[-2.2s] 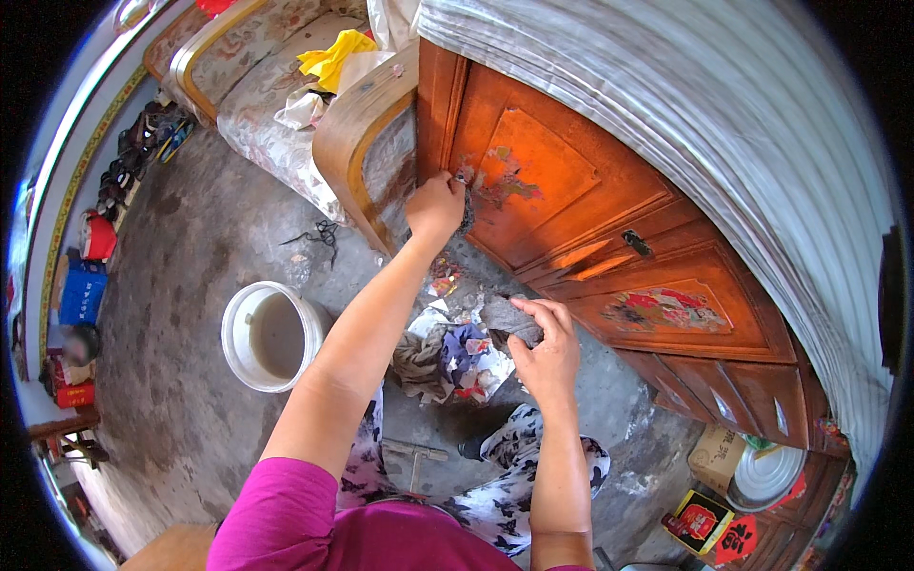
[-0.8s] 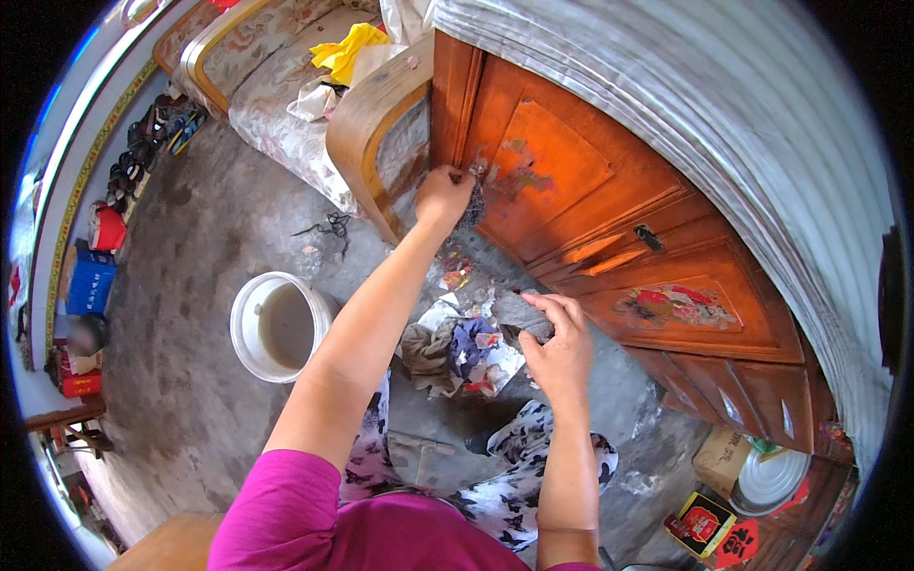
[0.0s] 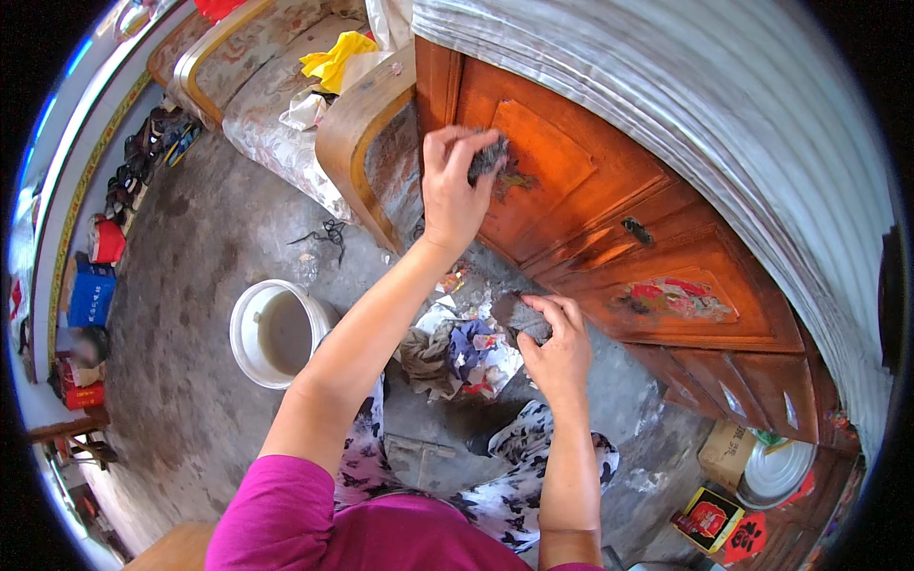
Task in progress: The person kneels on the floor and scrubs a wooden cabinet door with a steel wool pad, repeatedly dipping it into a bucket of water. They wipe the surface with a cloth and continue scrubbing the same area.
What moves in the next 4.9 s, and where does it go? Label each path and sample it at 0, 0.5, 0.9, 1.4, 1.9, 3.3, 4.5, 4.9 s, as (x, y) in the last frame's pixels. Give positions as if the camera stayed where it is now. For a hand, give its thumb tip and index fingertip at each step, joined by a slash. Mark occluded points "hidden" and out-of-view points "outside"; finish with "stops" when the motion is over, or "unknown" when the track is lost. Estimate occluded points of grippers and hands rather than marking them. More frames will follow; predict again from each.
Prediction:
steel wool pad: (486, 156) (477, 148) (480, 151) (494, 168) (532, 148) (562, 187) (543, 191) (541, 140)
gray cloth: (524, 318) (507, 317) (507, 313) (515, 334) (553, 336) (573, 351) (548, 356) (552, 355)
left hand: (485, 168)/(488, 141) (470, 164)/(480, 138) (476, 166)/(487, 143) (492, 182)/(504, 164) (526, 168)/(541, 148) (551, 204)/(571, 184) (529, 200)/(548, 182) (540, 161)/(545, 138)
right hand: (525, 337)/(527, 302) (513, 338)/(513, 304) (512, 331)/(512, 298) (520, 352)/(521, 320) (552, 354)/(557, 322) (572, 371)/(581, 338) (550, 373)/(555, 340) (548, 374)/(554, 341)

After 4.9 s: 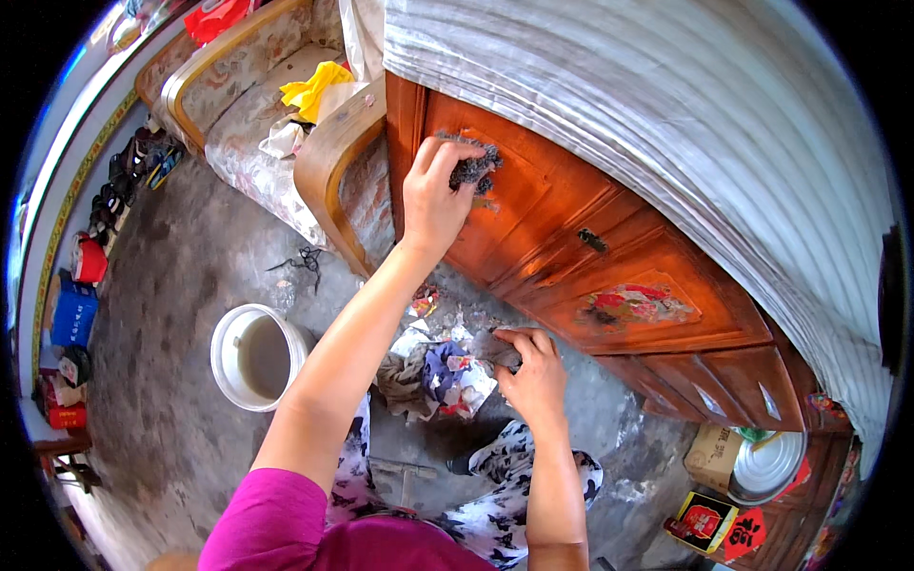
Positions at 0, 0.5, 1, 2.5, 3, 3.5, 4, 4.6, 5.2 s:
steel wool pad: (473, 166) (439, 186) (416, 175) (360, 284) (333, 206) (249, 134) (262, 172) (270, 186) (283, 178)
gray cloth: (500, 351) (489, 367) (475, 368) (347, 343) (275, 287) (234, 229) (223, 223) (227, 224) (243, 228)
left hand: (474, 183)/(475, 163) (451, 182)/(440, 169) (431, 171)/(415, 163) (347, 286)/(361, 267) (259, 223)/(292, 244) (219, 208)/(236, 203) (206, 206)/(219, 200) (212, 208)/(227, 201) (235, 203)/(245, 202)
right hand: (498, 370)/(500, 338) (497, 383)/(496, 353) (480, 383)/(476, 351) (361, 306)/(382, 287) (330, 215)/(328, 188) (260, 146)/(238, 122) (268, 175)/(257, 162) (275, 192)/(269, 177) (296, 187)/(272, 164)

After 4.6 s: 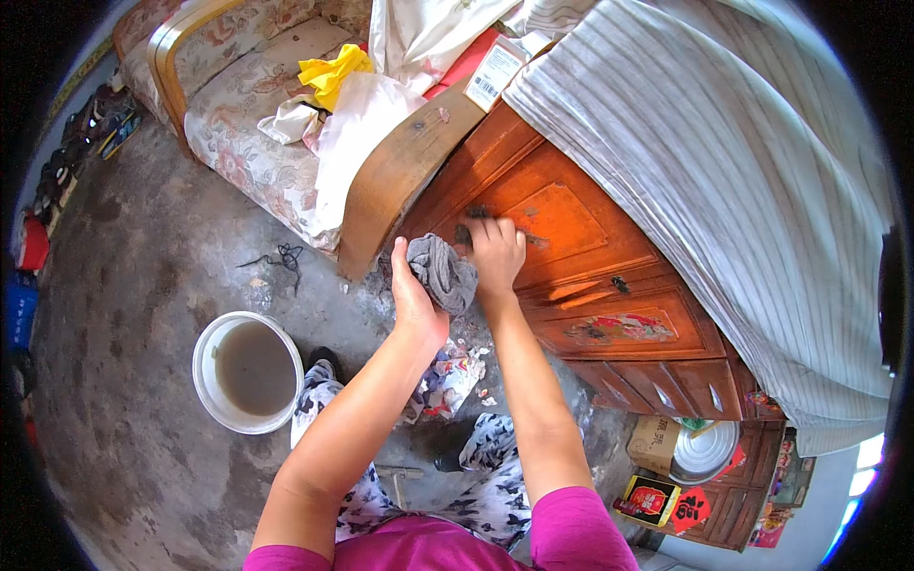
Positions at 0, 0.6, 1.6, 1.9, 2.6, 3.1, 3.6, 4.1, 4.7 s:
steel wool pad: (470, 226) (521, 234) (534, 202) (495, 226) (525, 219) (533, 228) (584, 225) (615, 251) (557, 213)
gray cloth: (441, 273) (463, 280) (416, 257) (430, 260) (440, 261) (469, 268) (469, 263) (504, 288) (482, 274)
left hand: (396, 239)/(435, 239) (434, 239)/(463, 246) (355, 233)/(413, 227) (379, 229)/(425, 232) (384, 234)/(441, 237) (427, 229)/(472, 237) (428, 225)/(471, 231) (468, 243)/(505, 255) (448, 238)/(488, 243)
right hand: (478, 234)/(471, 215) (527, 245)/(519, 217) (533, 218)/(516, 196) (507, 232)/(493, 216) (534, 229)/(519, 212) (542, 239)/(526, 220) (588, 237)/(580, 210) (612, 258)/(610, 229) (569, 231)/(560, 207)

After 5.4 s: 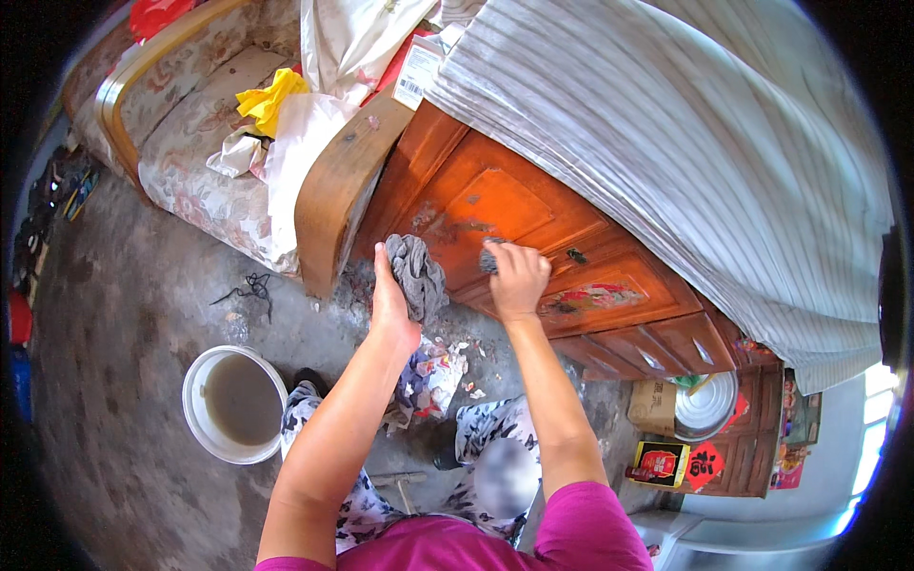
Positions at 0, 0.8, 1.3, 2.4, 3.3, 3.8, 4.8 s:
steel wool pad: (490, 257) (501, 241) (487, 252) (510, 219) (466, 210) (454, 205) (462, 242)
gray cloth: (416, 276) (442, 270) (438, 272) (443, 275) (414, 278) (389, 280) (407, 277)
left hand: (378, 242)/(417, 243) (404, 240)/(441, 243) (400, 236)/(438, 241) (407, 243)/(443, 247) (376, 250)/(414, 250) (352, 251)/(390, 249) (375, 254)/(403, 250)
right hand: (507, 260)/(496, 237) (511, 245)/(500, 232) (496, 245)/(488, 231) (517, 222)/(504, 209) (470, 213)/(457, 205) (457, 208)/(441, 196) (472, 242)/(460, 229)

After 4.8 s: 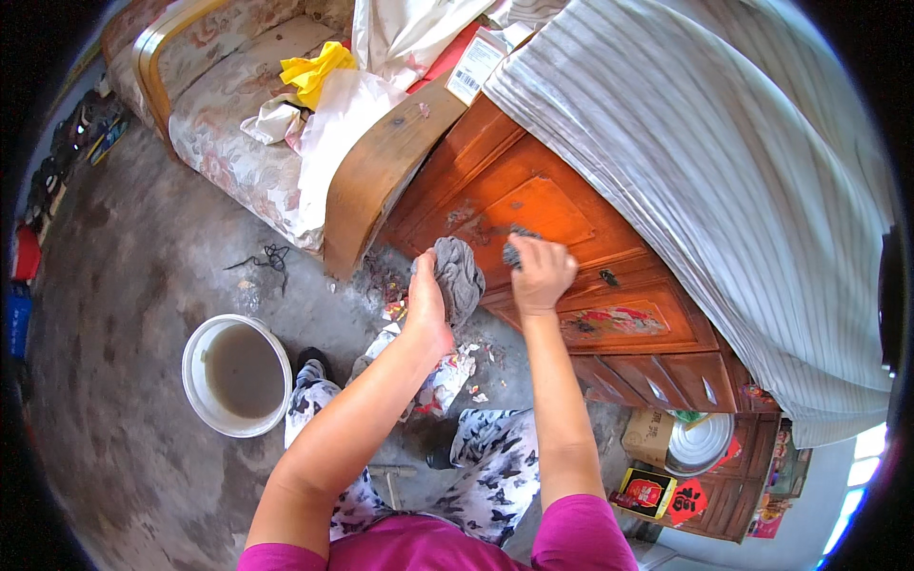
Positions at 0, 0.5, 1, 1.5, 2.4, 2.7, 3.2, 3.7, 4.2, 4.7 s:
steel wool pad: (516, 250) (504, 223) (496, 219) (482, 229) (518, 242) (544, 247) (539, 244) (546, 259) (532, 255) (514, 250)
gray cloth: (457, 278) (461, 278) (466, 274) (460, 278) (471, 273) (468, 282) (466, 272) (489, 290) stops
left hand: (427, 250)/(456, 250) (432, 250)/(461, 249) (435, 247)/(463, 247) (431, 250)/(458, 251) (442, 246)/(471, 245) (442, 252)/(469, 252) (441, 246)/(468, 246) (468, 263)/(492, 264) (467, 259)/(491, 259) (458, 260)/(482, 259)
right hand: (525, 252)/(515, 237) (519, 225)/(507, 205) (509, 220)/(497, 209) (500, 229)/(483, 215) (530, 242)/(517, 231) (548, 250)/(537, 236) (542, 247)/(529, 235) (550, 262)/(540, 248) (540, 254)/(528, 244) (523, 253)/(512, 243)

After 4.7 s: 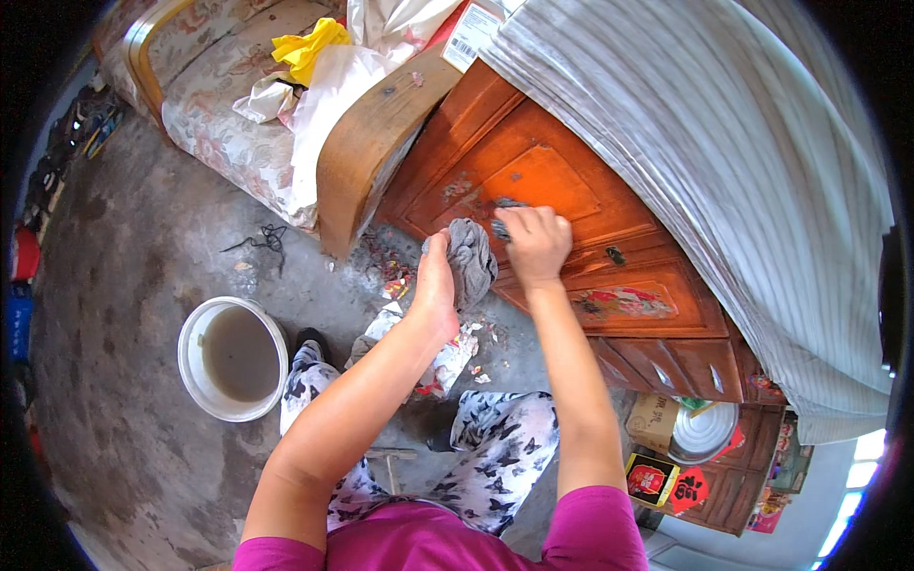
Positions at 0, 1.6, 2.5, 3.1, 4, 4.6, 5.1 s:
steel wool pad: (504, 220) (470, 207) (469, 226) (461, 207) (510, 202) (481, 192) (492, 212)
gray cloth: (471, 260) (451, 259) (432, 266) (441, 262) (455, 245) (453, 246) (471, 275)
left hand: (439, 231)/(467, 229) (428, 239)/(442, 234) (415, 241)/(423, 240) (422, 242)/(431, 242) (434, 222)/(444, 221) (433, 222)/(444, 220) (451, 222)/(463, 232)
right hand: (515, 223)/(502, 212) (475, 211)/(465, 201) (471, 229)/(466, 217) (467, 210)/(455, 198) (519, 206)/(510, 186) (495, 198)/(477, 175) (476, 218)/(492, 196)

